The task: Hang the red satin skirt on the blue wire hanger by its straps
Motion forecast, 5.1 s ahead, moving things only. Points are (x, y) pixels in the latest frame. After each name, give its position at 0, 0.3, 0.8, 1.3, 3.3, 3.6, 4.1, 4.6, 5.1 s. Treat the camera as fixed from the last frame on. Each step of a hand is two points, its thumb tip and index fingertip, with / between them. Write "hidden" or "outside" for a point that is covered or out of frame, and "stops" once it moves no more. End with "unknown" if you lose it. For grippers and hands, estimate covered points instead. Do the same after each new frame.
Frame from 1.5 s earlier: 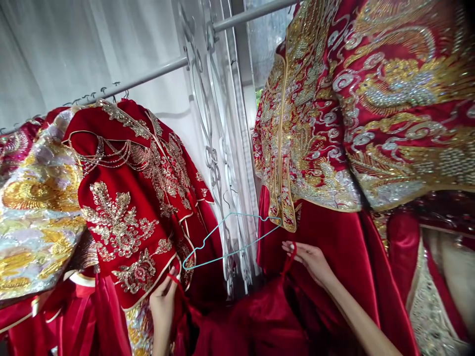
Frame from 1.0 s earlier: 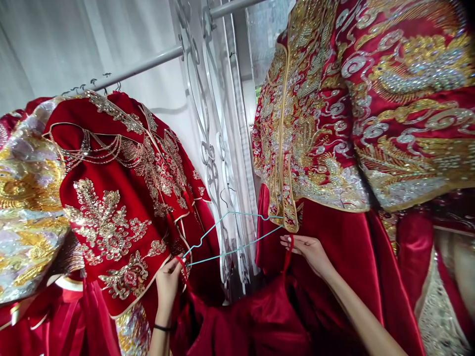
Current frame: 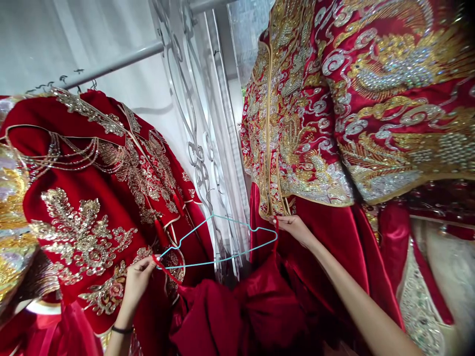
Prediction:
red satin skirt with straps: (237, 314) (235, 315) (231, 311) (224, 331) (241, 344) (240, 345) (244, 334) (239, 317) (237, 311)
left hand: (158, 261)/(159, 257) (156, 262)/(157, 259) (157, 264)/(159, 261) (162, 272)/(164, 273) (163, 319)/(162, 329) (166, 310)/(165, 306) (173, 293)/(170, 286) (163, 264)/(162, 261) (171, 252)/(171, 255)
right hand: (273, 222)/(268, 218) (277, 223)/(269, 218) (256, 223)/(250, 223) (255, 231)/(253, 235) unknown

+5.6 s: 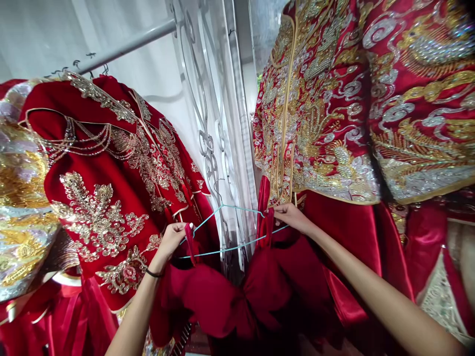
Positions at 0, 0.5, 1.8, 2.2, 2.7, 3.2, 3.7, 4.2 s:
red satin skirt with straps: (241, 302) (245, 309) (250, 331) (248, 329) (245, 314) (242, 310) (243, 309) (244, 321)
left hand: (194, 227)/(194, 232) (197, 242)/(196, 245) (177, 272)/(175, 276) (178, 251)/(173, 257) (171, 242)/(166, 251) (181, 229)/(178, 237) (193, 224)/(191, 231) (191, 237)/(193, 230)
right hand: (268, 214)/(272, 223) (278, 233)/(280, 232) (300, 254)/(301, 263) (294, 236)/(291, 241) (296, 226)/(296, 233) (283, 216)/(290, 224) (263, 212)/(266, 219) (267, 234)/(261, 223)

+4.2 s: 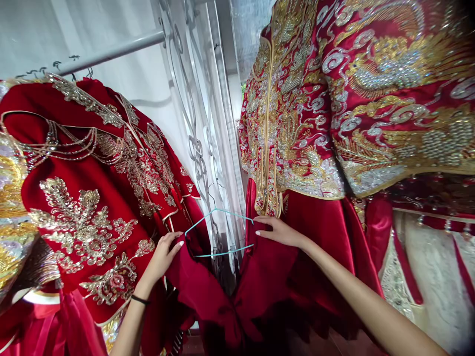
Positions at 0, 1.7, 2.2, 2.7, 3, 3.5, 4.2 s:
red satin skirt with straps: (236, 307) (238, 323) (238, 323) (238, 323) (232, 306) (229, 310) (232, 306)

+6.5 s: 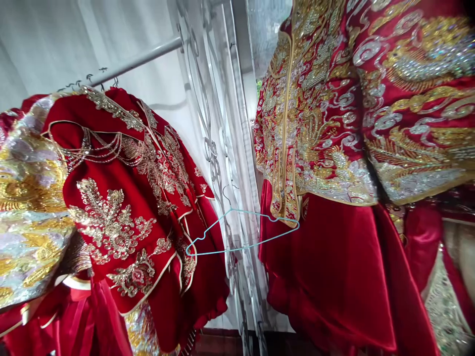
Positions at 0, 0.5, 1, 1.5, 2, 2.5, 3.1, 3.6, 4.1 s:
red satin skirt with straps: hidden (249, 322) (244, 294) (252, 289) (255, 294) (255, 300) (260, 309) (263, 316) (248, 329)

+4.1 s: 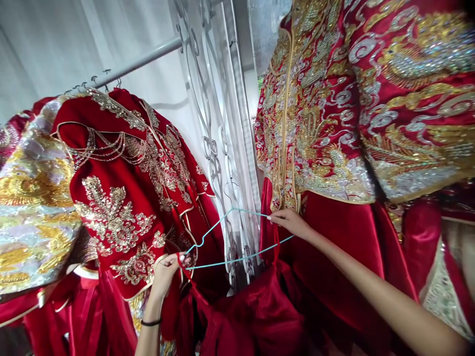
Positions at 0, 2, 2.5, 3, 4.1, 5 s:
red satin skirt with straps: (245, 318) (252, 320) (252, 317) (257, 310) (251, 289) (248, 295)
left hand: (185, 257)/(185, 254) (195, 310)/(194, 304) (190, 306)/(191, 294) (202, 290)/(195, 277) (185, 247)/(183, 243) (200, 232)/(200, 236)

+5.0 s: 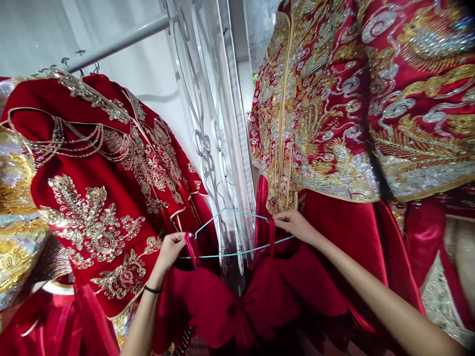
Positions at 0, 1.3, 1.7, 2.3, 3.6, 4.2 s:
red satin skirt with straps: (245, 305) (246, 308) (247, 311) (240, 299) (250, 288) (246, 303)
left hand: (192, 236)/(192, 240) (179, 281)/(176, 278) (182, 271)/(181, 277) (168, 244)/(167, 252) (189, 233)/(187, 235) (188, 235)/(187, 238)

